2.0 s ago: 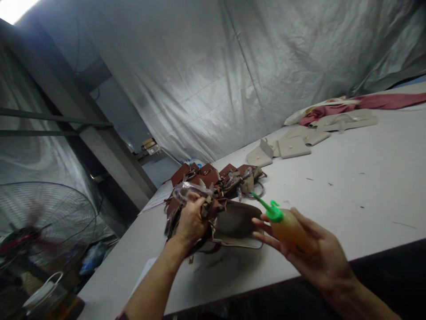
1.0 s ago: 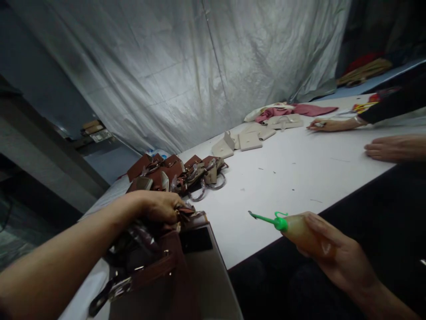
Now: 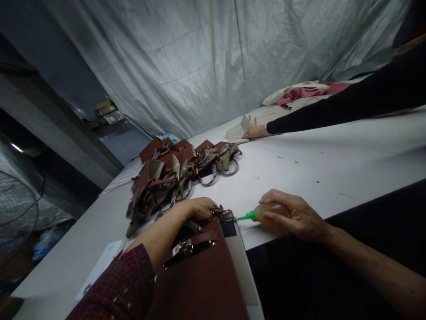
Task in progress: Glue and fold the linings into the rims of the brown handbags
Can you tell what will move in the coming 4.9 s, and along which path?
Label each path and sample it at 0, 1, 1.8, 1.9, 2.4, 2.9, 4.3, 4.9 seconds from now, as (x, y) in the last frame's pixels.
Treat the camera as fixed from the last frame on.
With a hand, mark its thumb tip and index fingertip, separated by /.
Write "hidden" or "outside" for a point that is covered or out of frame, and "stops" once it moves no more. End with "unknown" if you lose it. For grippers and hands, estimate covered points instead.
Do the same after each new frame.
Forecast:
glue bottle with green nozzle: (271, 214) (268, 212) (279, 231) (288, 246) (293, 256) (304, 277) (355, 249) (289, 223)
brown handbag with olive lining: (203, 271) (201, 272) (203, 280) (204, 283) (201, 284) (202, 283) (189, 210) (201, 225)
left hand: (208, 221)/(215, 222) (208, 221)/(214, 222) (207, 221)/(215, 222) (207, 221)/(215, 222) (208, 222)/(216, 222) (210, 220)/(216, 221) (162, 174)/(168, 176) (184, 212)/(190, 212)
right hand: (266, 213)/(263, 209) (264, 210)/(260, 206) (278, 237)/(271, 230) (281, 245)/(272, 237) (295, 269)/(283, 261) (302, 279)/(290, 265) (355, 237)/(338, 229) (285, 220)/(282, 213)

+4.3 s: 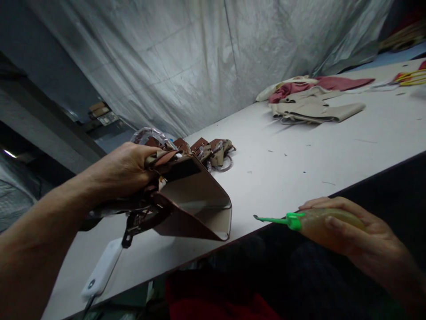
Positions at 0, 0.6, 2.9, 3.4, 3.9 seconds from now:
glue bottle with green nozzle: (328, 228) (275, 211) (249, 195) (248, 197) (247, 200)
brown handbag with olive lining: (183, 203) (195, 216) (192, 211) (191, 213) (188, 216)
left hand: (156, 171)/(163, 172) (179, 206)/(185, 205) (183, 203)/(188, 203) (184, 204)/(187, 205) (177, 208)/(184, 210)
right hand: (328, 218)/(315, 212) (271, 207)/(269, 202) (245, 200)/(244, 201) unknown

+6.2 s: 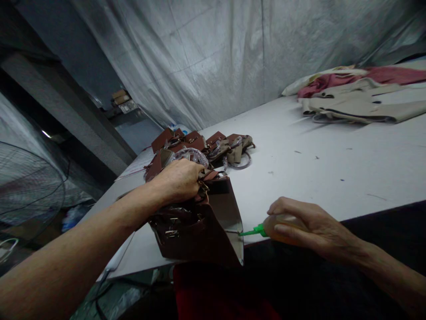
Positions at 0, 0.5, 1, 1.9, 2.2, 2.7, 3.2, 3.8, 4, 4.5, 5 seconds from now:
glue bottle with green nozzle: (285, 228) (286, 245) (290, 255) (283, 222) (284, 219) (283, 220) (291, 228) (291, 227) (293, 227) (292, 240) (295, 253)
brown handbag with olive lining: (200, 224) (205, 230) (203, 247) (208, 232) stops
left hand: (198, 185)/(199, 184) (184, 207)/(192, 206) (173, 223)/(182, 220) (200, 276)/(208, 251) (199, 276)/(208, 253) (201, 273)/(209, 256) (196, 278)/(207, 257) (200, 278)/(209, 259) (198, 279)/(209, 259) (205, 271)/(210, 253) (206, 272)/(209, 257)
right hand: (275, 226)/(273, 223) (282, 246)/(277, 240) (285, 254)/(281, 252) (279, 222)/(275, 214) (278, 218)/(275, 214) (279, 225)/(275, 221) (281, 222)/(280, 222) (282, 221)/(282, 222) (283, 220)/(281, 221) (285, 238)/(281, 236) (292, 256)/(286, 253)

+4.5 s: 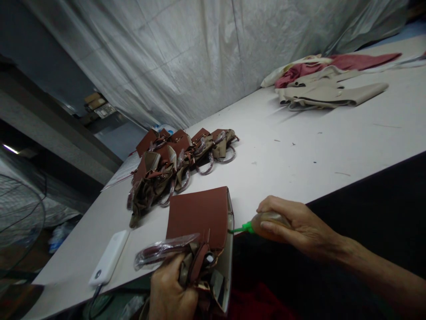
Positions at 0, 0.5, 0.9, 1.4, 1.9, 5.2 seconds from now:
glue bottle with green nozzle: (271, 226) (274, 236) (286, 278) (288, 273) (287, 270) hidden
brown handbag with olive lining: (199, 233) (199, 233) (201, 235) (201, 235) (201, 234) (127, 192)
left hand: (196, 268)/(199, 251) (196, 270)/(199, 255) (200, 273)/(203, 253) (208, 273)/(208, 249) (209, 268)/(208, 249) (126, 192)/(120, 199)
right hand: (265, 225)/(262, 223) (271, 241)/(266, 238) (275, 272)/(267, 267) (288, 292)/(269, 276) (282, 280)/(267, 270) unknown

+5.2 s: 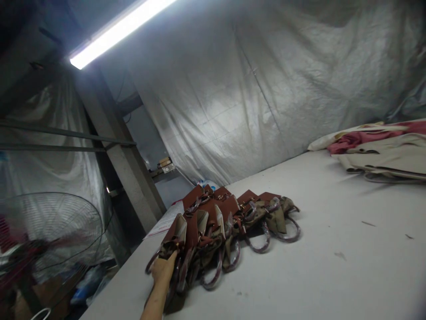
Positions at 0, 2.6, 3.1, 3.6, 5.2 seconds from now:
brown handbag with olive lining: (278, 211) (275, 211) (275, 207) (269, 221) (284, 263)

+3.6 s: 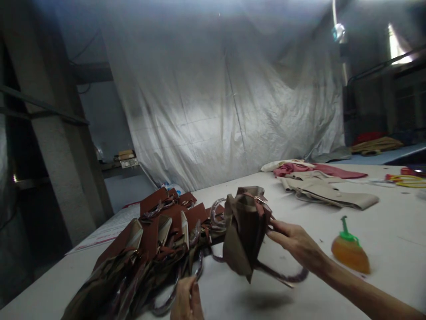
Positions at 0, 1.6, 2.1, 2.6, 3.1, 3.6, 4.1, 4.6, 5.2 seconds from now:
brown handbag with olive lining: (245, 227) (254, 270) (250, 307) outside outside outside outside outside outside
left hand: (190, 288)/(192, 278) (229, 315)/(224, 261) outside/(209, 271) outside/(176, 277) (168, 302)/(175, 269) (177, 292)/(181, 269) (175, 280)/(179, 275) (178, 283)/(181, 285) (196, 266)/(192, 268)
right hand: (267, 232)/(257, 227) (236, 279)/(227, 267) unknown

